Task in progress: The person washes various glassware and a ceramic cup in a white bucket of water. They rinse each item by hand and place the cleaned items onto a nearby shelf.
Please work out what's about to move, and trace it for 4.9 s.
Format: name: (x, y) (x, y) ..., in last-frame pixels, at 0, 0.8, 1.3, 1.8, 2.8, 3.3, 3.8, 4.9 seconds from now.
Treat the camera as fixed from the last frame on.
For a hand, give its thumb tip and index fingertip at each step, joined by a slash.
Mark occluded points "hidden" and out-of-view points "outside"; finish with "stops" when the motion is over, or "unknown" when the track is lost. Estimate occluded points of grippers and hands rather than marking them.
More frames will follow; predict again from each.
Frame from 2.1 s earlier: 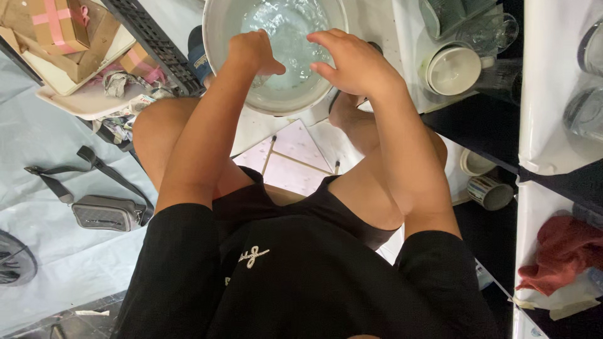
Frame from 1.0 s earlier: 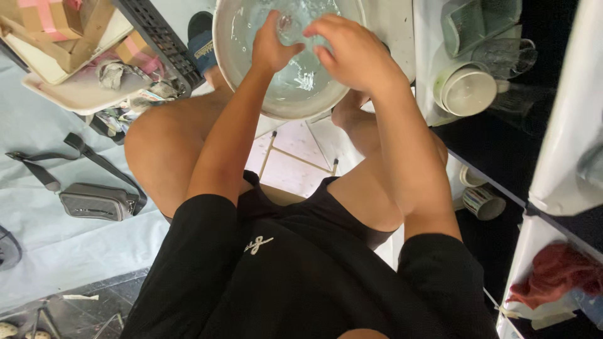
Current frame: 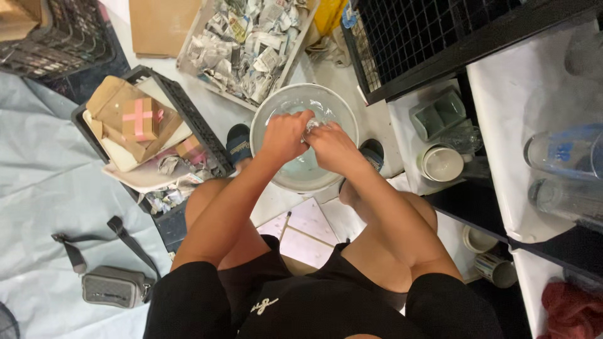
small clear drinking glass: (310, 130) (312, 128) (303, 123) (301, 131) (296, 143) (300, 140) (285, 120) (311, 120)
left hand: (306, 141)/(310, 115) (305, 137)/(315, 118) (295, 132)/(307, 113) (296, 146)/(298, 122) (296, 164)/(289, 148) (303, 149)/(292, 135) (301, 121)/(283, 119) (315, 138)/(316, 115)
right hand: (321, 145)/(308, 141) (313, 150)/(308, 140) (313, 148)/(299, 131) (311, 151)/(303, 132) (310, 152)/(308, 132) (313, 152)/(305, 131) (318, 155)/(302, 136) (322, 141)/(311, 136)

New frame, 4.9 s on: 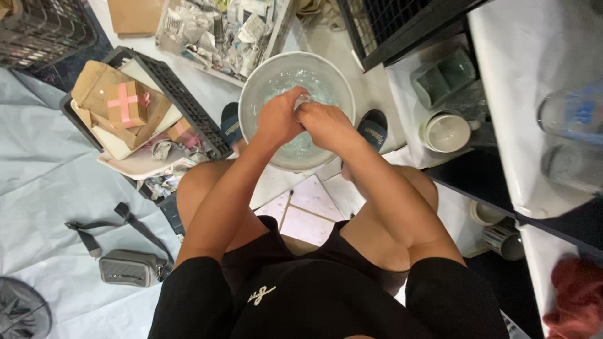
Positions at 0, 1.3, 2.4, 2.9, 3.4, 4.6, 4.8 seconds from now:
small clear drinking glass: (302, 104) (307, 105) (298, 115) (296, 111) (300, 104) (310, 114) (306, 113)
left hand: (308, 123)/(307, 98) (298, 119)/(304, 98) (293, 124)/(303, 104) (295, 123)/(300, 98) (303, 121)/(305, 92) (303, 113)/(296, 99) (301, 111)/(296, 99)
right hand: (316, 125)/(303, 121) (304, 134)/(293, 120) (295, 146)/(294, 126) (304, 125)/(304, 117) (303, 124)/(302, 80) (299, 126)/(318, 111) (305, 96)/(295, 101)

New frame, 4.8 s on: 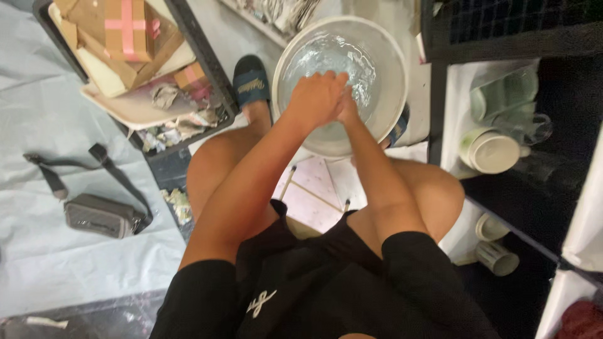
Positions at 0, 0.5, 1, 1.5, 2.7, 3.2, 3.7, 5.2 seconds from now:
small clear drinking glass: (341, 97) (334, 112) (352, 106) (359, 96) hidden (348, 100) (332, 96) (324, 112)
left hand: (343, 98)/(340, 82) (342, 102)/(336, 77) (365, 84)/(361, 64) (348, 82)/(347, 68) unknown
right hand: (343, 75)/(324, 74) (318, 105)/(324, 105) (340, 119)/(353, 92) (353, 122)/(374, 86) unknown

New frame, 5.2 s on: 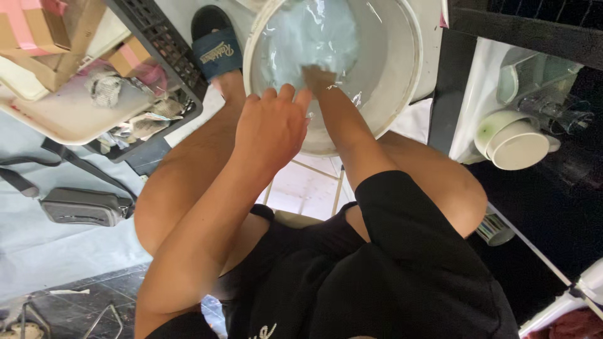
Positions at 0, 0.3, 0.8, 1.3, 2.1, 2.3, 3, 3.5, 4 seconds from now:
small clear drinking glass: (316, 70) (321, 74) (351, 58) (357, 103) (338, 90) (330, 85) (290, 68) (292, 60) (401, 109)
left hand: (306, 121)/(301, 100) (303, 118)/(298, 101) (328, 109)/(344, 72) (364, 135)/(372, 85) (345, 107)/(347, 70) (331, 93)/(328, 52) (295, 91)/(281, 62) (301, 85)/(281, 52) (421, 144)/(429, 99)
right hand: (302, 83)/(302, 56) (312, 91)/(305, 63) (338, 83)/(364, 40) (341, 131)/(374, 81) (354, 114)/(331, 99) (373, 110)/(345, 100) (340, 116)/(350, 113) (333, 98)/(316, 54) (374, 121)/(431, 80)

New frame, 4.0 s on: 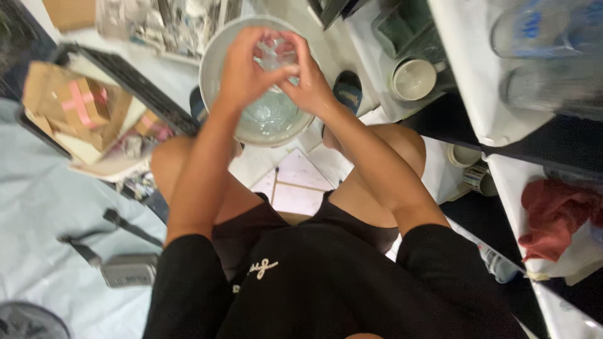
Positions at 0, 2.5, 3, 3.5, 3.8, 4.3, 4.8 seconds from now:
clear glass tumbler: hidden hidden hidden hidden (323, 128) (274, 75) (288, 98)
left hand: (295, 69)/(278, 36) (326, 139)/(336, 126) (326, 140)/(334, 129) (329, 139)/(339, 129) (273, 108)/(309, 72) (261, 61)/(265, 28) (244, 45)/(226, 24)

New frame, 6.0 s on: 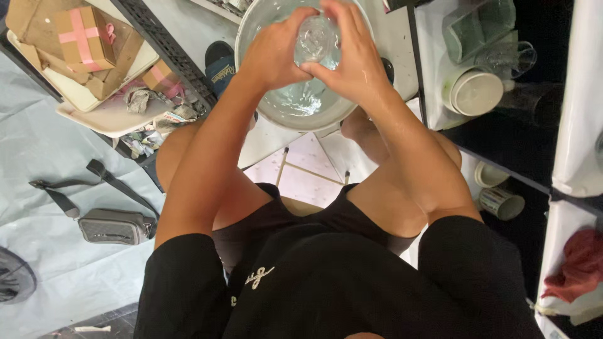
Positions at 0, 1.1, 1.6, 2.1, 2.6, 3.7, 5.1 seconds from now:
clear glass tumbler: (317, 40) (307, 54) (310, 57) (306, 62) (287, 66) (292, 63) (303, 58)
left hand: (311, 69)/(313, 14) (300, 73)/(303, 37) (304, 76)/(305, 42) (298, 83)/(304, 44) (283, 92)/(269, 48) (296, 81)/(283, 52) (298, 68)/(305, 41)
right hand: (309, 64)/(324, 12) (313, 79)/(300, 67) (307, 83)/(299, 70) (326, 80)/(298, 69) (342, 70)/(317, 49) (334, 70)/(320, 50) (317, 83)/(299, 69)

